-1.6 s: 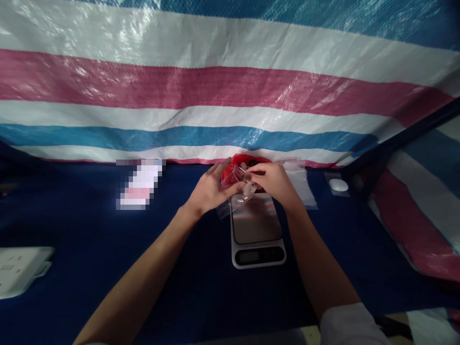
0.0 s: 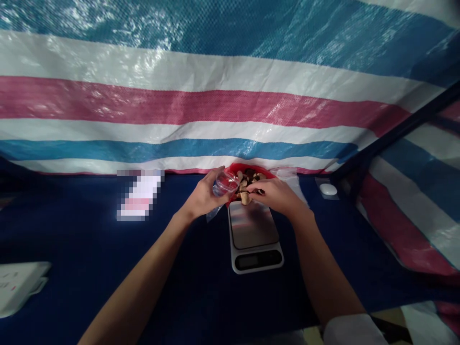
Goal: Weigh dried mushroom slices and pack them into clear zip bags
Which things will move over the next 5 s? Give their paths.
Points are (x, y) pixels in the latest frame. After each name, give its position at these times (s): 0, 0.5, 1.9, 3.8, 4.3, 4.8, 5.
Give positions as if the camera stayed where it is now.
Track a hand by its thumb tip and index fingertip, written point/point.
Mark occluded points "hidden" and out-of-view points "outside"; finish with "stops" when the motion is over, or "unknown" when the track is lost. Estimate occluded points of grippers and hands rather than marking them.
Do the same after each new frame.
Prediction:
clear zip bag: (222, 193) (223, 199) (226, 197) (227, 207) (231, 203) (232, 198) (227, 197)
pale dried mushroom slices: (245, 197) (247, 196) (252, 181) (232, 195) (237, 193) (236, 193) hidden
left hand: (232, 193)/(227, 168) (234, 200)/(231, 176) (238, 197)/(234, 174) (242, 203)/(243, 177) (242, 202)/(241, 174) (244, 203)/(239, 176) (241, 194)/(234, 176)
right hand: (250, 194)/(245, 194) (249, 197)/(247, 195) (256, 178)/(253, 172) (241, 194)/(239, 187) (243, 189)/(240, 189) (243, 185)/(239, 187) (250, 180)/(246, 180)

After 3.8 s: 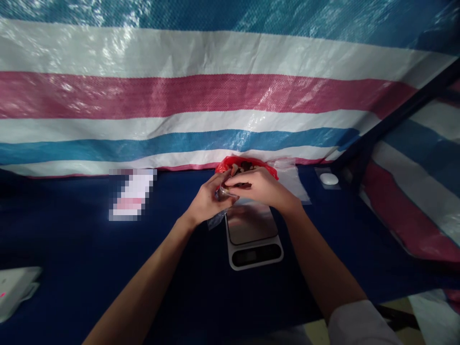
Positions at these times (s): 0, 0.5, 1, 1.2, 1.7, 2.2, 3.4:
clear zip bag: (221, 203) (224, 199) (226, 194) (221, 193) (216, 189) stops
left hand: (236, 198)/(236, 171) (236, 197)/(234, 168) (238, 198)/(233, 170) (235, 188)/(228, 170) (229, 185)/(222, 166) (231, 187)/(225, 169) (229, 187)/(225, 169)
right hand: (235, 188)/(234, 181) (237, 183)/(234, 184) (237, 179)/(233, 181) (245, 174)/(241, 174) (257, 178)/(256, 181) (254, 178)/(251, 176) (256, 180)/(252, 187)

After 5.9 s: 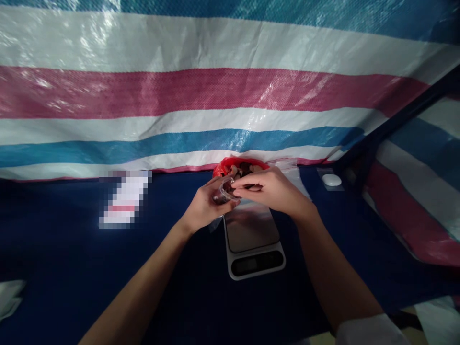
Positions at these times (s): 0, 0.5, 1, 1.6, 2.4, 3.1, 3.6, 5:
clear zip bag: (223, 199) (224, 200) (219, 203) (233, 198) (251, 215) (253, 213) (252, 209) (252, 209)
left hand: (238, 202)/(238, 178) (239, 203)/(239, 179) (223, 187)/(223, 188) (228, 185)/(225, 182) (236, 224)/(239, 204) (230, 221)/(228, 199) (212, 223)/(209, 205) unknown
right hand: (236, 191)/(232, 195) (235, 194)/(235, 203) (236, 187)/(233, 193) (244, 187)/(242, 188) (277, 204)/(273, 202) (289, 200)/(282, 199) (298, 204)/(292, 202) (281, 203)/(277, 192)

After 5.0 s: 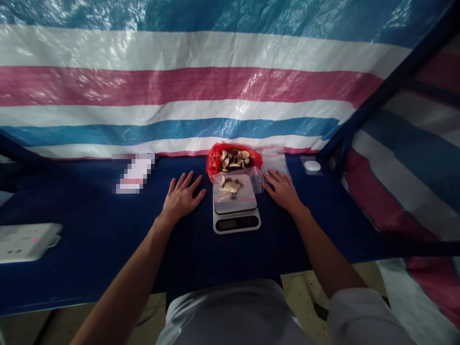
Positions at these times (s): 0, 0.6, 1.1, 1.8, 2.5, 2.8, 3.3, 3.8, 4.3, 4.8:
right hand: (264, 184)/(262, 176) (267, 174)/(263, 170) (253, 179)/(253, 174) (254, 156)/(252, 152) (246, 157)/(244, 160) (243, 164)/(242, 166) stops

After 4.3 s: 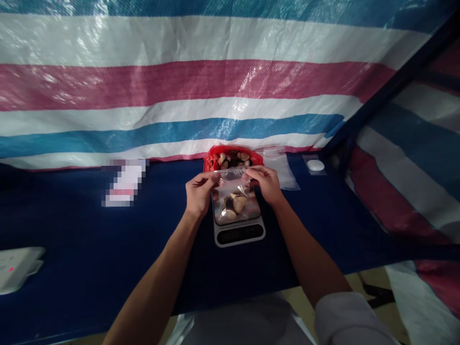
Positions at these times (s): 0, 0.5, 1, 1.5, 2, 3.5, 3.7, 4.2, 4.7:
left hand: (219, 175)/(217, 177) (220, 173)/(217, 177) (221, 175)/(218, 178) (222, 176)/(220, 179) (227, 178)/(223, 178) (233, 184)/(230, 184) (232, 181)/(228, 183) (231, 179)/(228, 182) (222, 174)/(223, 178)
right hand: (245, 170)/(244, 173) (244, 170)/(244, 173) (244, 170)/(244, 173) (241, 175)/(241, 175) (239, 176)/(239, 176) (234, 183)/(234, 182) (236, 181)/(236, 180) (236, 180)/(235, 181) (242, 172)/(241, 172)

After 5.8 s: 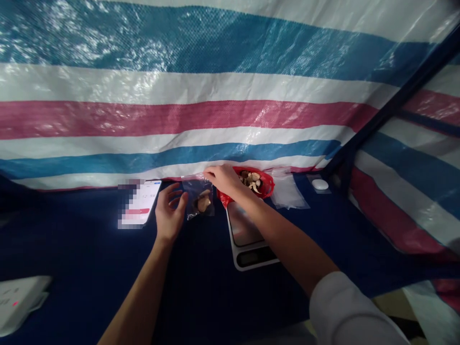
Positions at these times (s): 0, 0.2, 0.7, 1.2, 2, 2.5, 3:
left hand: (188, 193)/(180, 185) (198, 200)/(196, 193) (199, 205)/(199, 195) (200, 202)/(202, 193) (220, 224)/(220, 211) (221, 226)/(220, 209) unknown
right hand: (206, 173)/(204, 179) (207, 171)/(206, 178) (208, 206)/(201, 200) (212, 203)/(205, 198) (277, 214)/(271, 205) stops

